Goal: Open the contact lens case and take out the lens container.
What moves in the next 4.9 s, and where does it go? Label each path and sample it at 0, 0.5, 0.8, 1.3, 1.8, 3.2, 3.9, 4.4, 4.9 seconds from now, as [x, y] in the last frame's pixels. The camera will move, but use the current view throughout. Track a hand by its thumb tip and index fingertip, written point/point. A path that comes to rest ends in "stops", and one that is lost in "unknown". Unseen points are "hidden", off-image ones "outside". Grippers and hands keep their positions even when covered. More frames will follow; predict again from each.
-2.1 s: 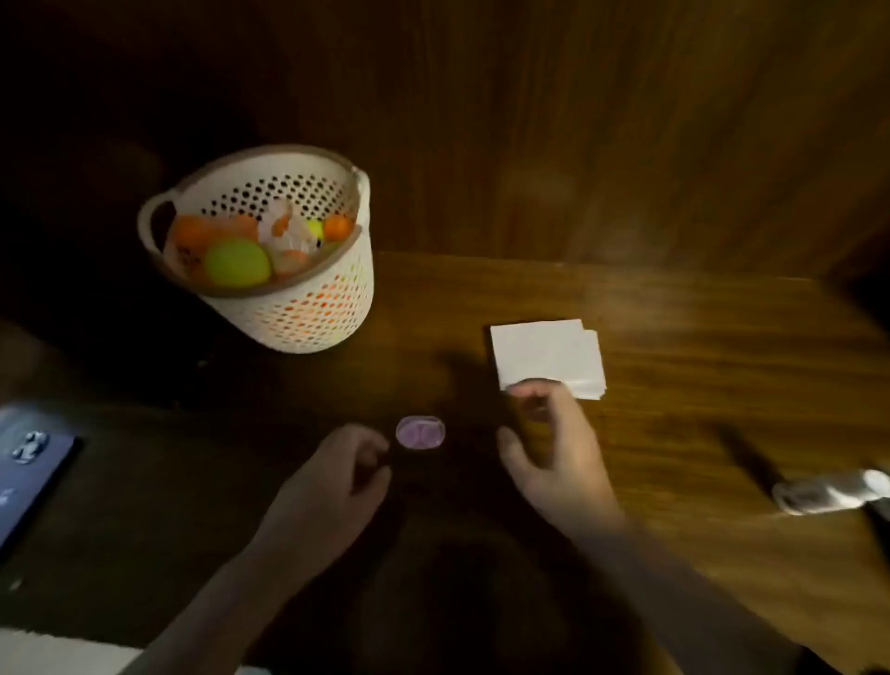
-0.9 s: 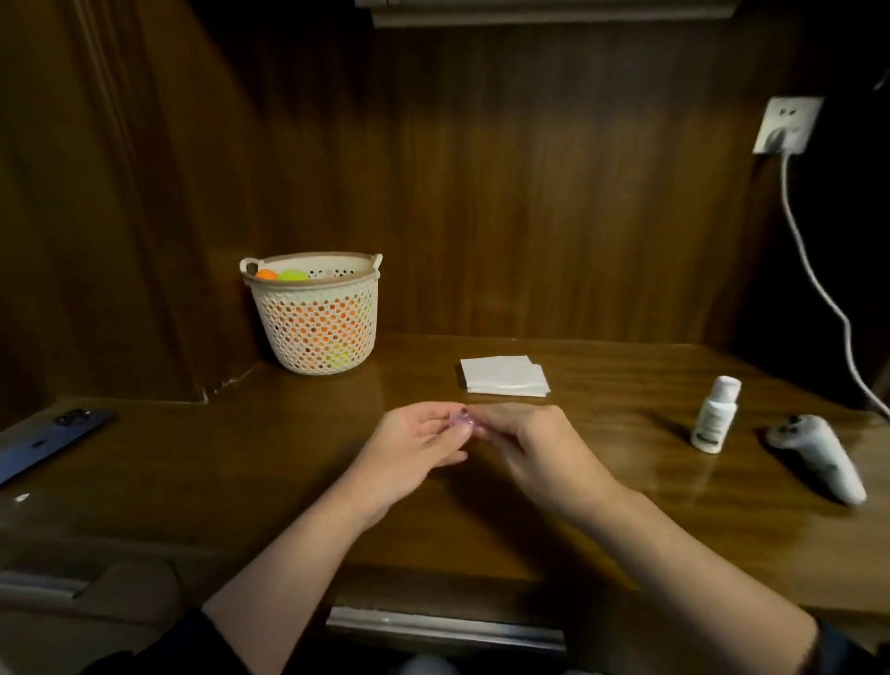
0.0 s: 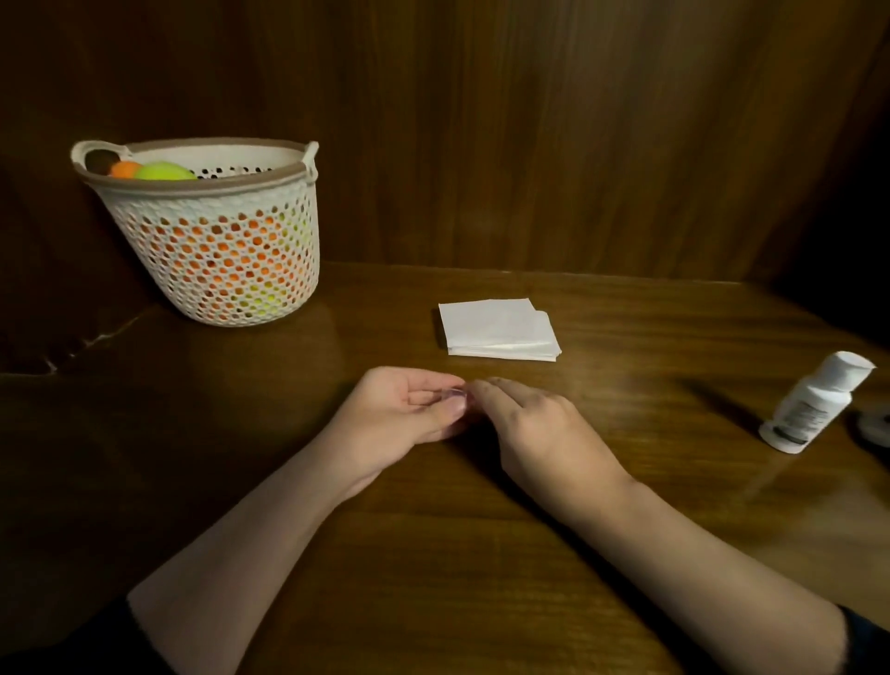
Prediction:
clear plastic contact lens case: [459, 397] [470, 394] [484, 399] [473, 387] [474, 389] [453, 377] [467, 384] [470, 393] [403, 364]
double-well lens container: hidden hidden [481, 417] [474, 408] [475, 412] [523, 383] [520, 403] stops
pink round lid: hidden hidden [493, 418] [489, 406] [489, 411] [531, 385] [532, 401] stops
pink round lid: hidden hidden [467, 408] [460, 401] [462, 405] [510, 376] [509, 400] stops
left hand: [458, 409]/[463, 380] [463, 412]/[472, 380] [470, 423]/[466, 353] [463, 417]/[459, 355] [463, 423]/[472, 343] [454, 407]/[441, 328] [462, 415]/[458, 345] [465, 425]/[453, 354] [398, 378]/[392, 330]
right hand: [491, 420]/[464, 385] [483, 395]/[465, 374] [514, 367]/[512, 360] [473, 410]/[483, 397] [468, 422]/[479, 401] [530, 369]/[524, 378] [468, 418]/[478, 341] [475, 410]/[477, 393] [482, 401]/[501, 356]

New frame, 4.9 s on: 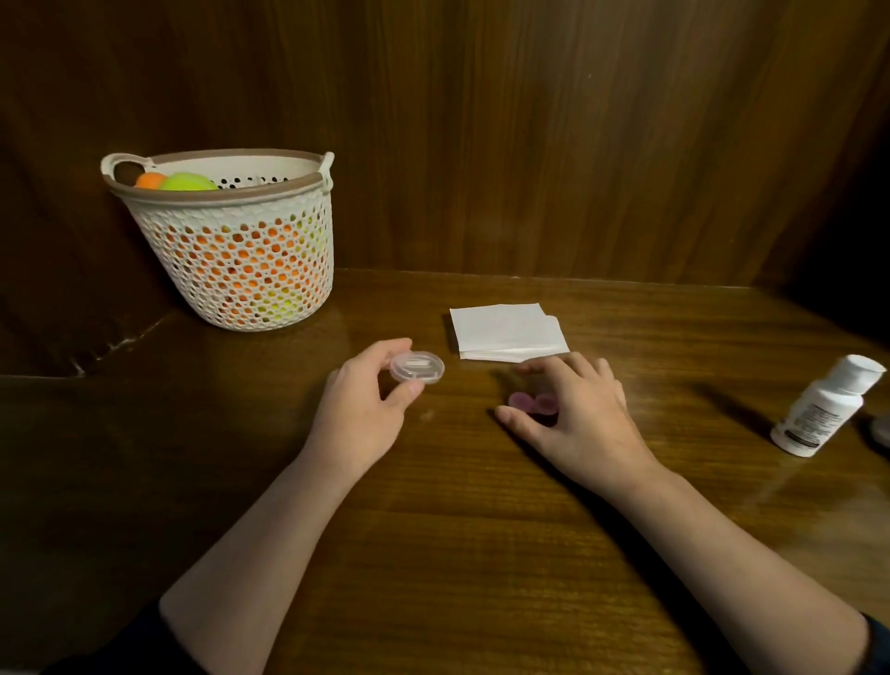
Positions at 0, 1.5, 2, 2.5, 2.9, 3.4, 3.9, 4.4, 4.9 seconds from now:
clear plastic contact lens case: [417, 367] [386, 371] stops
double-well lens container: [533, 406] [483, 424] stops
pink round lid: [547, 404] [497, 420] stops
pink round lid: [521, 402] [471, 420] stops
left hand: [413, 382]/[407, 334] [474, 422]/[487, 399] stops
right hand: [495, 404]/[513, 360] [479, 426]/[498, 419] [490, 438]/[486, 422] [486, 435]/[491, 384] [483, 437]/[489, 387] stops

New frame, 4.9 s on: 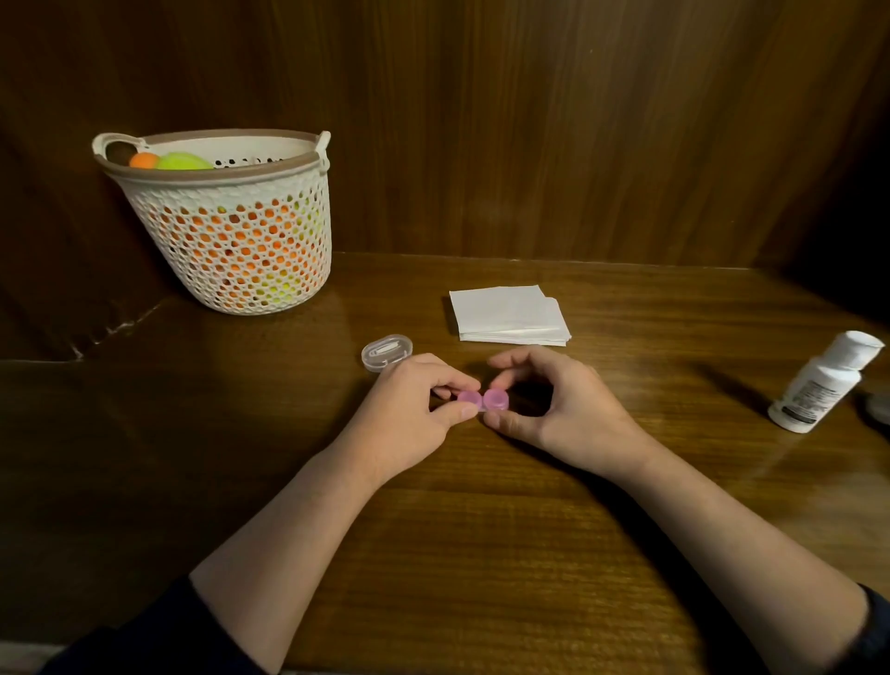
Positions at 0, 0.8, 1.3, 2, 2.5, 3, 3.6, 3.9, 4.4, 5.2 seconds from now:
pink round lid: [495, 398] [543, 374] hidden hidden hidden hidden hidden hidden hidden hidden
left hand: [472, 403]/[482, 379] [471, 403]/[483, 378] [474, 402]/[485, 379] [474, 405]/[484, 382] [477, 406]/[482, 387] [475, 405]/[478, 351] [482, 407]/[479, 360] [472, 404]/[478, 357] [476, 407]/[476, 349] [488, 410]/[479, 367]
right hand: [480, 416]/[486, 362] [538, 365]/[538, 369] [489, 402]/[494, 372] [488, 409]/[483, 392] stops

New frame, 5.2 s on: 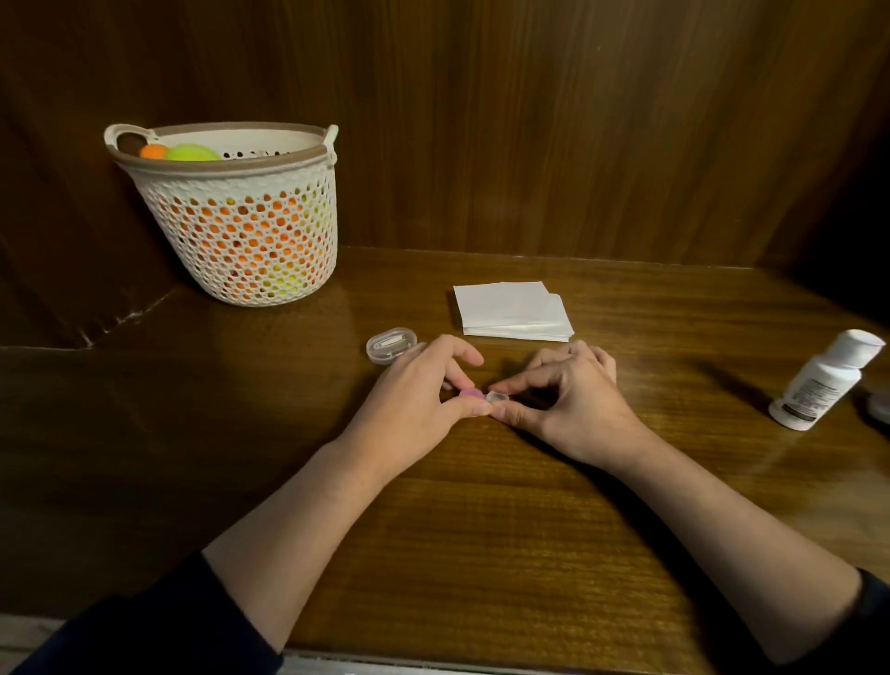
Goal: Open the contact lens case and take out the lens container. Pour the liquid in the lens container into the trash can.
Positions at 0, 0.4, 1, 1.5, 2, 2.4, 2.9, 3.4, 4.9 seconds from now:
double-well lens container: [485, 398] [485, 399] [485, 401] [484, 400] [484, 400] [484, 401] [484, 398] [465, 410] outside
pink round lid: [471, 394] [471, 396] [471, 398] [470, 396] [461, 372] [437, 368] [437, 378] [433, 383] hidden
left hand: [490, 403]/[483, 361] [487, 402]/[486, 382] [483, 404]/[492, 346] [483, 399]/[487, 347] [465, 379]/[482, 344] [442, 372]/[450, 351] [441, 380]/[448, 348] [427, 417]/[429, 362] outside
right hand: [487, 399]/[485, 384] [491, 403]/[485, 384] [485, 398]/[487, 383] [488, 396]/[488, 380] [488, 397]/[489, 380] [488, 398]/[487, 384] [487, 399]/[493, 390] [477, 414]/[471, 393] outside

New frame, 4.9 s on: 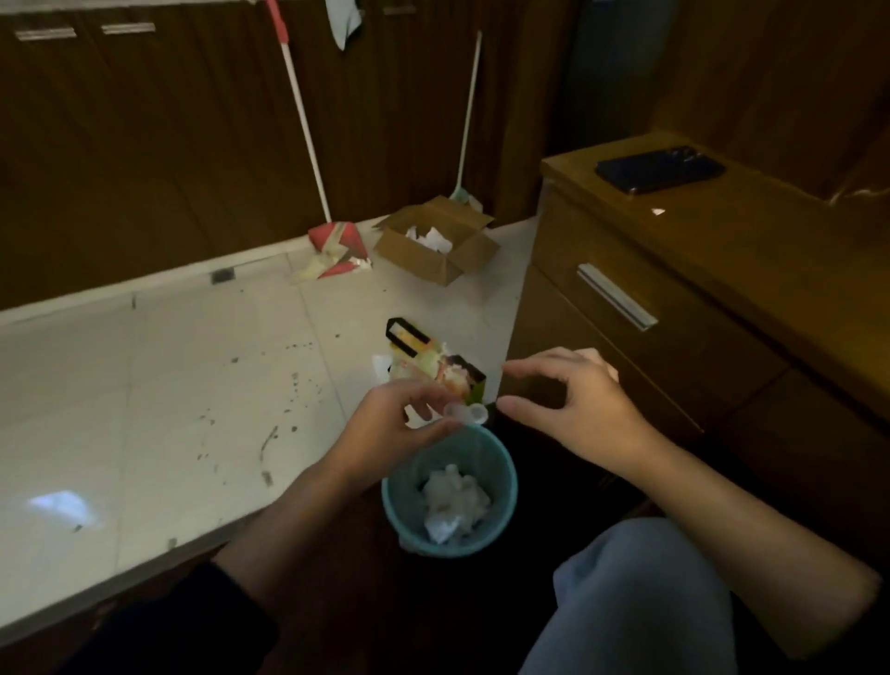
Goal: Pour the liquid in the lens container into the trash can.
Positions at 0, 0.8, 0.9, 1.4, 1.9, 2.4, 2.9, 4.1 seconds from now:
double-well lens container: [466, 413] hidden hidden hidden hidden hidden [470, 434] outside
left hand: [461, 422]/[458, 406] [431, 454]/[447, 435] [432, 448]/[449, 429] [440, 452]/[450, 442] [441, 460]/[452, 450] [441, 447]/[451, 436] [465, 434]/[467, 419] outside
right hand: [498, 398]/[500, 362] [536, 407]/[530, 397] [534, 406]/[530, 398] [553, 403]/[543, 402] [568, 406]/[559, 408] [579, 406]/[569, 410] [593, 413]/[585, 387] outside

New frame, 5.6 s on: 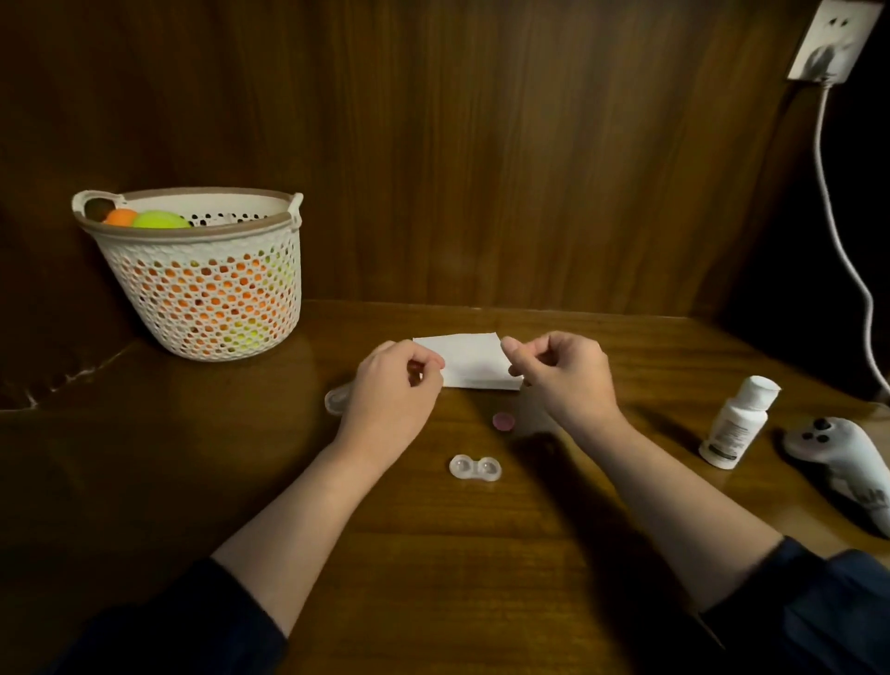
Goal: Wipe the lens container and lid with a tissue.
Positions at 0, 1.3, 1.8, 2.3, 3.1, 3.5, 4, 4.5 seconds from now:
double-well lens container: [476, 469] [476, 469] [476, 469] [471, 464] [463, 414] [469, 416] [458, 404] [466, 401]
white tissue: [470, 360] [475, 349] [546, 358] [522, 448] [505, 435] [504, 432] [501, 425] [497, 423]
left hand: [432, 361]/[440, 358] [454, 357]/[443, 317] [442, 378]/[464, 344] [486, 467]/[471, 449] [451, 413]/[461, 393] [456, 418]/[466, 397] [450, 404]/[465, 394] [455, 408]/[467, 391]
right hand: [505, 338]/[515, 365] [472, 372]/[482, 328] [560, 337]/[543, 339] [490, 413]/[494, 417] [473, 407]/[477, 415] [481, 407]/[481, 413] [473, 401]/[481, 397] [483, 397]/[492, 390]

